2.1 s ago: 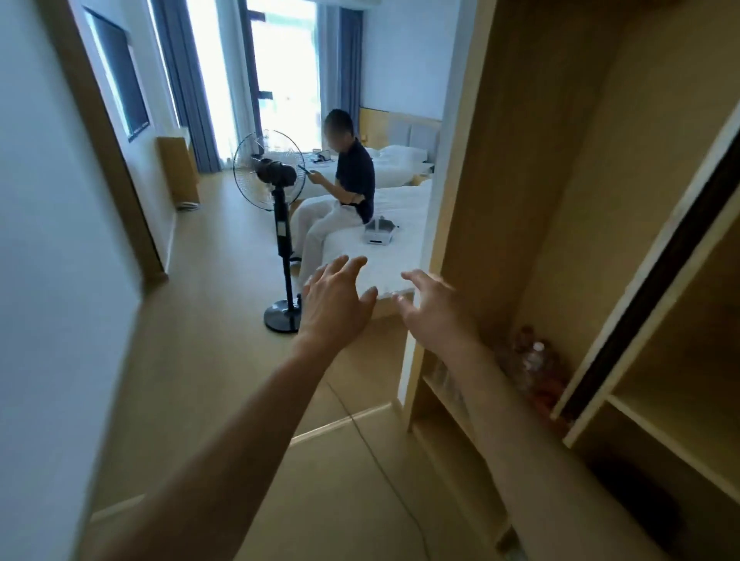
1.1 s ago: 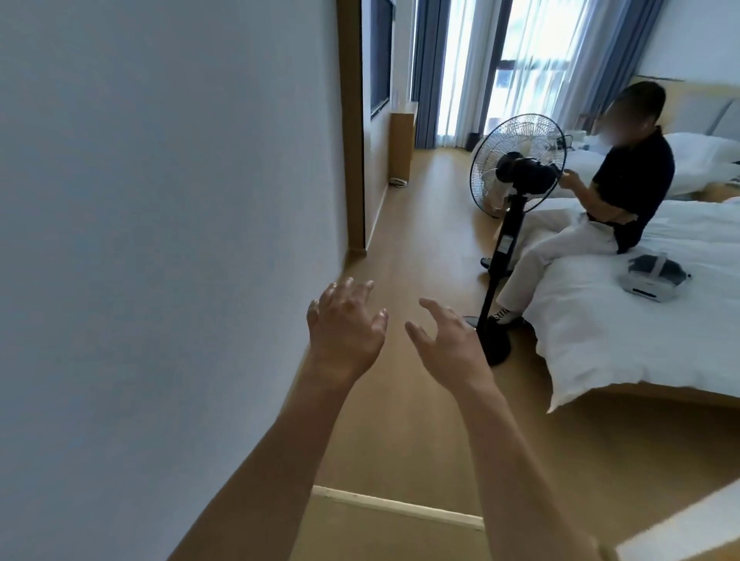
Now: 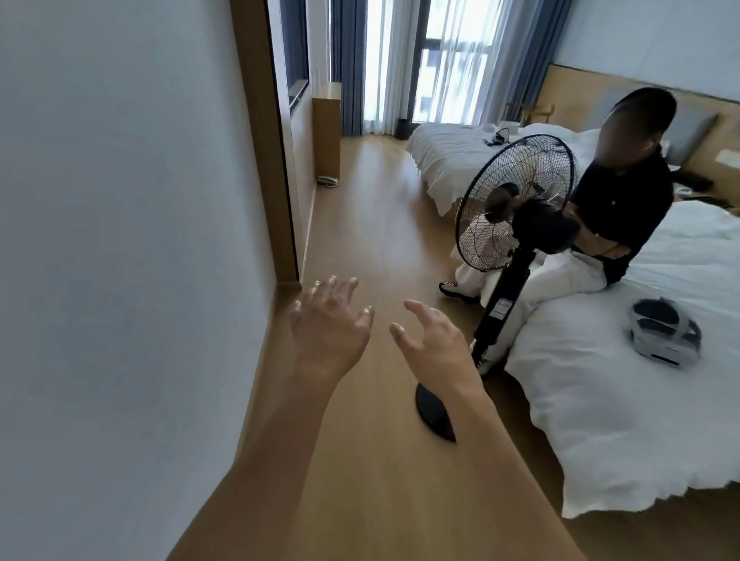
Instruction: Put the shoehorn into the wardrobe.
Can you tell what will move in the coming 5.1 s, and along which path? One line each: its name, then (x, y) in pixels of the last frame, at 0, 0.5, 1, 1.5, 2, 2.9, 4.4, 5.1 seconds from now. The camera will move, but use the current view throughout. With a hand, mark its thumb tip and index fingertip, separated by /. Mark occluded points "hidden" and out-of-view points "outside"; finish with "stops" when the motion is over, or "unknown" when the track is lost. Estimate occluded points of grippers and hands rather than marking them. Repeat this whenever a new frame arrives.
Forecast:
left hand: (368, 304)/(353, 274) (344, 214)/(332, 196) (364, 169)/(354, 157) (367, 134)/(364, 126) (375, 128)/(372, 121) (421, 109)/(420, 104) (504, 104)/(507, 101) (556, 107)/(563, 104)
right hand: (393, 323)/(403, 301) (360, 220)/(367, 211) (373, 174)/(378, 169) (375, 140)/(384, 136) (381, 132)/(389, 130) (425, 112)/(433, 112) (505, 108)/(514, 109) (556, 110)/(566, 112)

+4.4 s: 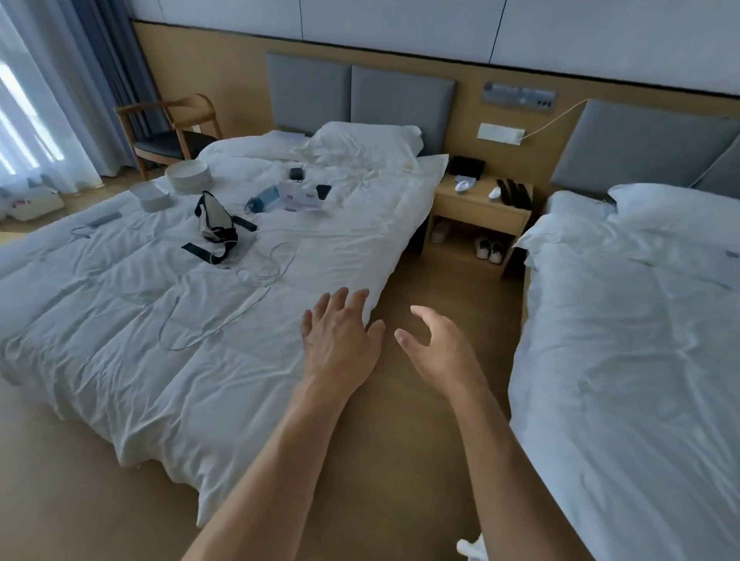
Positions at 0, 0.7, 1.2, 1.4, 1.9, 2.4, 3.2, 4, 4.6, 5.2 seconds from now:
white scrub brush: (462, 185) (462, 185) (462, 185) (462, 185) (462, 185) (462, 185) (462, 185) (466, 186) (498, 143) (539, 72)
white scrub brush: (495, 193) (495, 193) (495, 193) (495, 193) (495, 193) (495, 193) (495, 193) (494, 191) (519, 151) (548, 88)
left hand: (380, 315)/(364, 282) (439, 199)/(437, 179) (450, 180)/(448, 165) (462, 163)/(459, 151) (478, 149)/(475, 139) (483, 134)/(484, 126) (474, 155)/(471, 153) (466, 183)/(464, 187) (497, 148)/(495, 146) (538, 79)/(537, 75)
right hand: (397, 327)/(414, 302) (457, 212)/(474, 205) (467, 193)/(481, 188) (475, 174)/(486, 170) (490, 157)/(499, 154) (496, 134)/(505, 132) (496, 152)/(500, 156) (495, 185)/(496, 192) (521, 147)/(524, 152) (551, 87)/(553, 86)

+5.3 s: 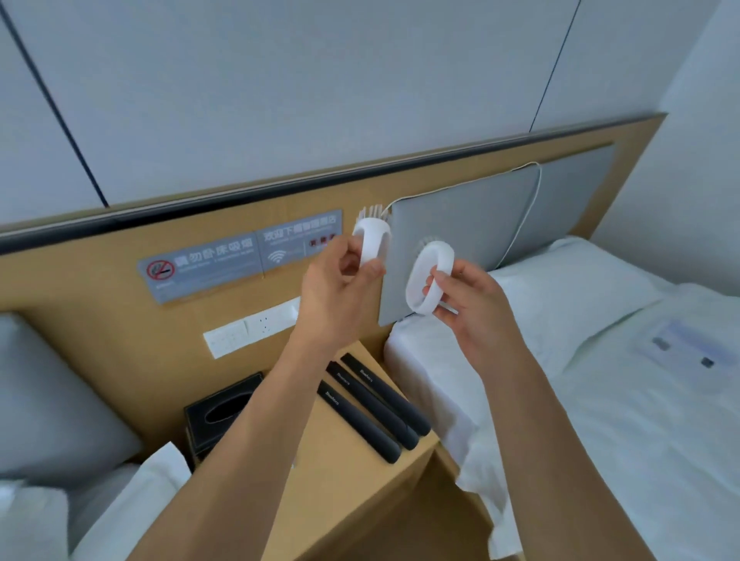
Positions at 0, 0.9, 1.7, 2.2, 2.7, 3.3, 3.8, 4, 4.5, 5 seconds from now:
white scrub brush: (371, 239) (538, 178) hidden hidden hidden hidden hidden hidden hidden hidden
white scrub brush: (428, 276) (603, 216) hidden hidden hidden hidden hidden hidden hidden hidden
left hand: (379, 262)/(374, 255) (544, 208)/(535, 203) unknown
right hand: (433, 272)/(431, 264) (606, 221)/(605, 210) unknown

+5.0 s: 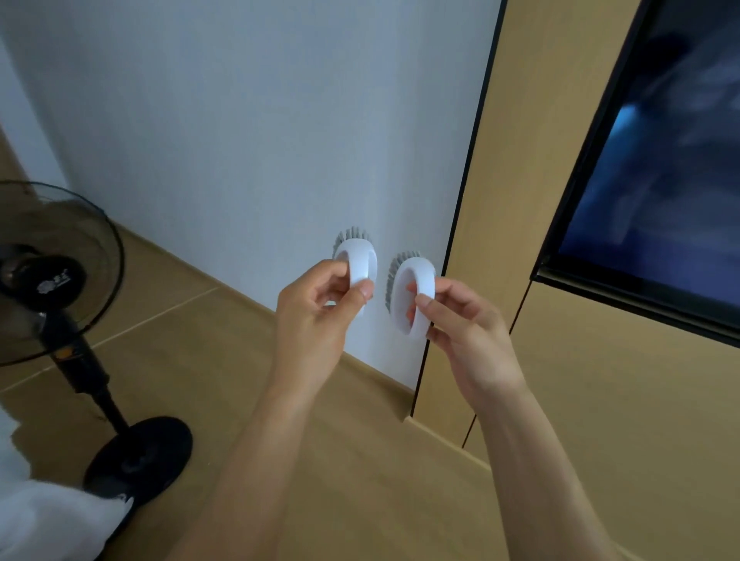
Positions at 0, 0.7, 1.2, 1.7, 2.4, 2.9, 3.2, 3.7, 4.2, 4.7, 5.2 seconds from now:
white scrub brush: (355, 266) (327, 172) (256, 159) (199, 126) (153, 108) (123, 106) (88, 99) (55, 101) (11, 90) outside outside
white scrub brush: (410, 294) (356, 177) (282, 167) (227, 137) (169, 117) (141, 116) (108, 109) (74, 109) (29, 98) outside outside
left hand: (368, 283)/(366, 287) (335, 179)/(334, 178) (264, 165)/(263, 160) (205, 132)/(205, 127) (159, 112)/(158, 105) (129, 111)/(126, 104) (94, 103)/(92, 96) (59, 103)/(58, 99) (14, 91)/(14, 90) outside outside
right hand: (421, 298)/(412, 291) (361, 180)/(356, 170) (286, 169)/(281, 160) (232, 139)/(227, 133) (172, 117)/(167, 113) (145, 117)/(141, 112) (111, 110)/(107, 105) (76, 111)/(73, 105) (32, 103)/(27, 94) outside outside

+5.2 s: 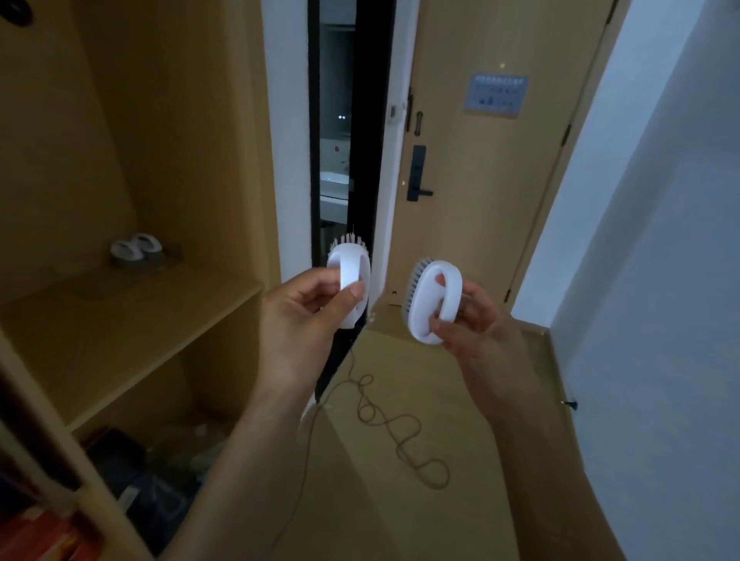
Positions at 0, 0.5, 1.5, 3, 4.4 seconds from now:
white scrub brush: (349, 281) (244, 222) (100, 245) (92, 287) (77, 274)
white scrub brush: (432, 301) (285, 224) (140, 226) (116, 253) (102, 261)
left hand: (358, 288)/(360, 280) (252, 211)/(250, 206) (105, 226)/(95, 223) (104, 269)/(75, 252) (67, 252)/(52, 244)
right hand: (431, 325)/(440, 282) (288, 235)/(284, 213) (140, 230)/(135, 214) (106, 240)/(106, 249) (108, 243)/(92, 233)

